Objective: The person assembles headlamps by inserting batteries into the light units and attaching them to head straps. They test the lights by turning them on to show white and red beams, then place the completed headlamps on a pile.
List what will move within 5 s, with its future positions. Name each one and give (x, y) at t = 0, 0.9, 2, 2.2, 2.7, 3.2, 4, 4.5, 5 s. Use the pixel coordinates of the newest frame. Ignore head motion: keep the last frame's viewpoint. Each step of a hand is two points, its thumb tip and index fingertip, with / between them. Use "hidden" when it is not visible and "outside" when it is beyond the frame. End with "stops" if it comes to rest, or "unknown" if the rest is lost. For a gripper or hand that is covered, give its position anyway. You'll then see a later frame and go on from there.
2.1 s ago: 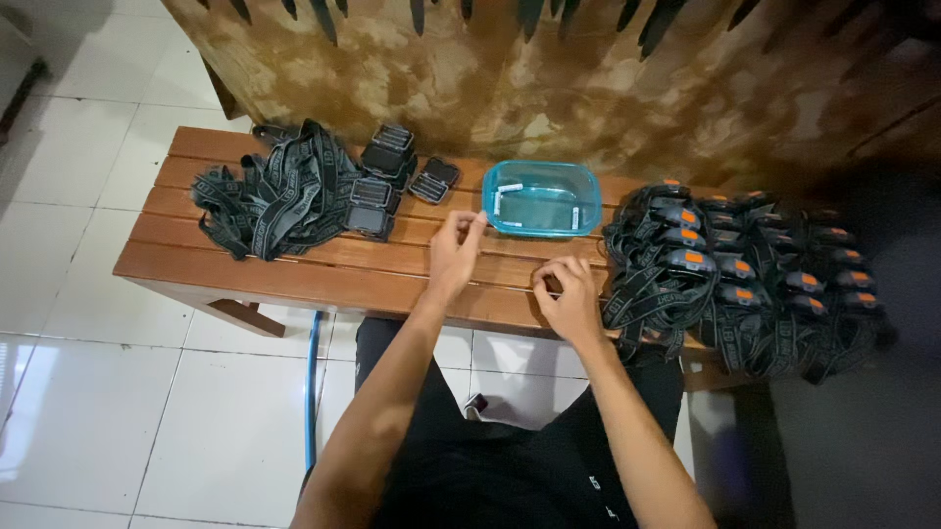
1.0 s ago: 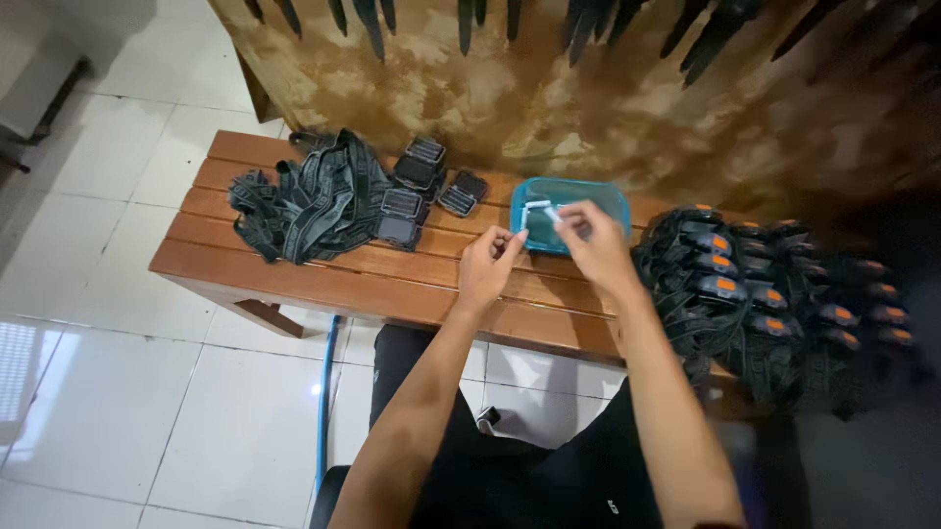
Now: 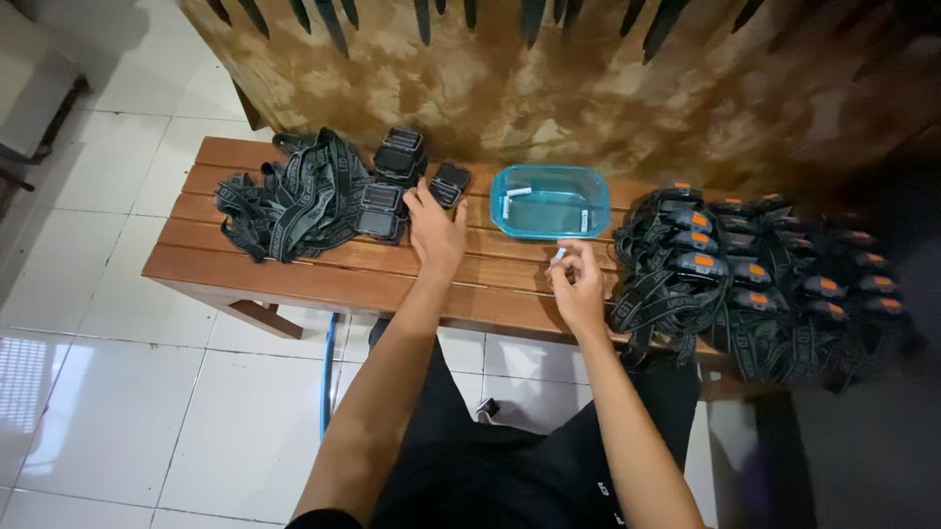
black and grey headlamp unit: (448, 185) (514, 271) (524, 266) (524, 267) (521, 263) (521, 263) (521, 267) (513, 257) (512, 264)
white AAA battery: (559, 256) (554, 259) (529, 270) (527, 271) (524, 268) (524, 267) (523, 269) (511, 257) (511, 266)
left hand: (464, 206)/(423, 181) (513, 299)/(511, 249) (523, 295)/(519, 245) (519, 293)/(516, 245) (519, 291)/(514, 244) (519, 291)/(517, 241) (520, 295)/(519, 244) (517, 285)/(499, 236) (511, 269)/(502, 251)
right hand: (558, 267)/(559, 246) (552, 261)/(563, 247) (527, 283)/(525, 267) (525, 281)/(520, 267) (526, 279)/(520, 267) (527, 280)/(522, 267) (524, 281)/(525, 269) (558, 263)/(563, 253) (520, 280)/(536, 247)

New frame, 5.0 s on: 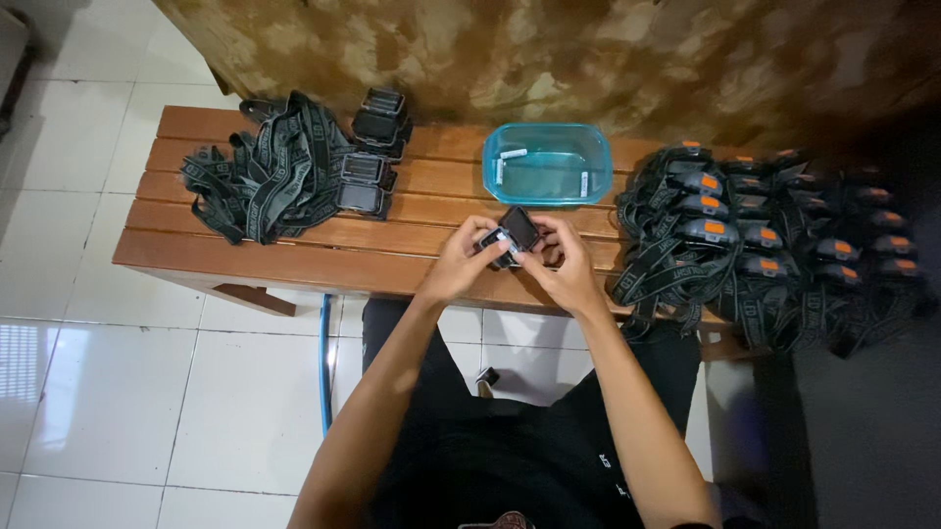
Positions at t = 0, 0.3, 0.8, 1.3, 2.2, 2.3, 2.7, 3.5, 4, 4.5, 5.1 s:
white AAA battery: hidden hidden hidden hidden hidden hidden hidden hidden (548, 174) (564, 234) (560, 233)
left hand: (507, 244)/(497, 225) (507, 246)/(503, 224) (514, 251)/(510, 238) (514, 248)/(508, 235) (510, 245)/(503, 228) (509, 243)/(501, 230) (503, 243)/(497, 228) (503, 242)/(496, 227) (502, 242)/(498, 223) (500, 250)/(502, 206) (511, 250)/(503, 221)
right hand: (518, 256)/(533, 220) (516, 260)/(531, 209) (523, 259)/(532, 207) (523, 256)/(530, 208) (525, 244)/(531, 214) (525, 247)/(531, 220) (539, 182)/(540, 179) (542, 185)/(540, 186) (550, 180)/(547, 174) (568, 234)/(578, 223) (561, 242)/(569, 238)

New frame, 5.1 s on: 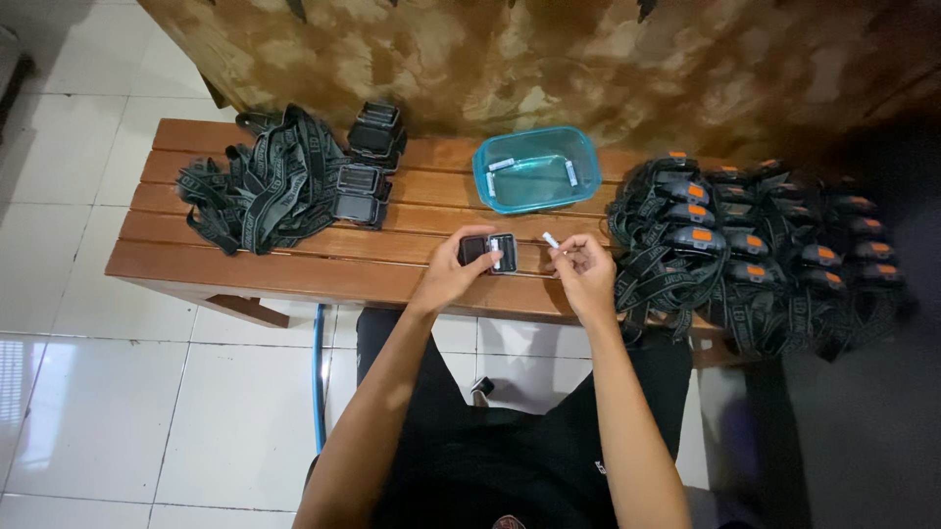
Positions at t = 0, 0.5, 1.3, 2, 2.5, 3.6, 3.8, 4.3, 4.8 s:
black and grey headlamp unit: (488, 253) (494, 255) (496, 260) (496, 260) (495, 257) (494, 259) (494, 259) (498, 264) (501, 268)
white AAA battery: (551, 242) (541, 244) (508, 258) (509, 259) (508, 255) (507, 256) (509, 256) stops
left hand: (503, 259)/(495, 231) (499, 252)/(500, 233) (492, 241)/(503, 239) (495, 246)/(504, 247) (495, 242)/(503, 243) (497, 244)/(505, 244) (493, 241)/(499, 239) (505, 260)/(506, 241) (504, 257)/(510, 246)
right hand: (552, 251)/(560, 247) (540, 258)/(546, 243) (506, 278)/(519, 245) (509, 278)/(513, 235) (514, 273)/(518, 234) (510, 272)/(516, 244) (513, 271)/(518, 245) (513, 269)/(514, 247) (505, 273)/(517, 248)

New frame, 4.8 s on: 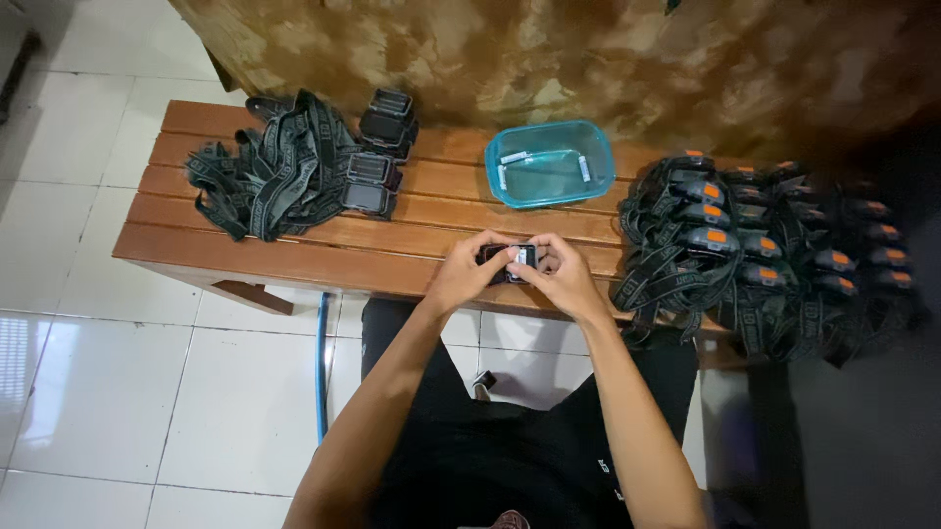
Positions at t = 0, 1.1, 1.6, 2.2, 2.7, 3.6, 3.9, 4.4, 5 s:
white AAA battery: (522, 257) (509, 248) (505, 249) (503, 246) (504, 249) (510, 248) stops
white AAA battery: hidden hidden hidden hidden (563, 219) (562, 250) (552, 252) (523, 251) (522, 253)
left hand: (513, 253)/(519, 241) (504, 236)/(508, 221) (504, 237)/(506, 227) (490, 225)/(502, 226) (495, 232)/(505, 227) (509, 262)/(510, 214) (512, 263)/(504, 219) (513, 254)/(513, 224) (517, 253)/(513, 231)
right hand: (513, 268)/(525, 244) (533, 255)/(534, 240) (536, 184)/(536, 181) (521, 198)/(521, 196) (566, 219)/(572, 199) (563, 253)/(570, 242) (556, 252)/(558, 237) (528, 246)/(527, 237) (524, 252)/(521, 246)

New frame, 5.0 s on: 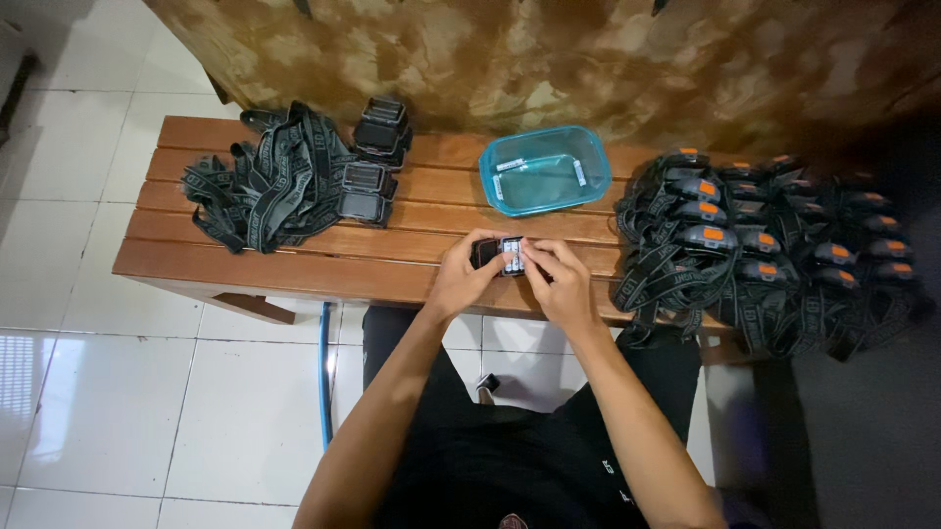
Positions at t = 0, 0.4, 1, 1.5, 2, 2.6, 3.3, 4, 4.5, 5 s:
black and grey headlamp unit: (500, 256) (505, 255) (516, 262) (519, 259) stops

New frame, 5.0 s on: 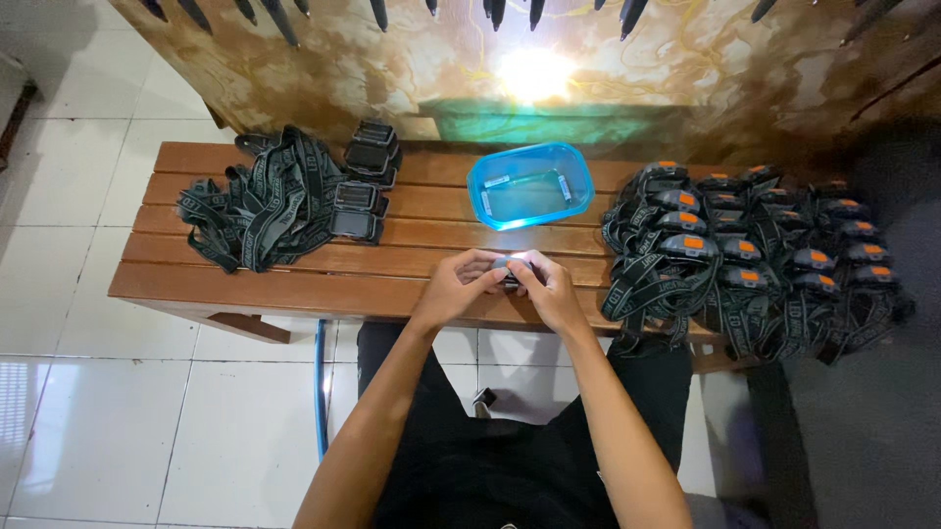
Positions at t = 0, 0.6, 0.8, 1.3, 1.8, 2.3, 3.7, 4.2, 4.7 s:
right hand: (508, 263)/(506, 272) (513, 271)/(510, 260) (513, 270)/(510, 260) (515, 273)/(514, 263) (515, 272)/(511, 262) (518, 271)/(512, 263) (511, 267)/(508, 260) (510, 272)/(510, 258) (508, 280)/(514, 249)

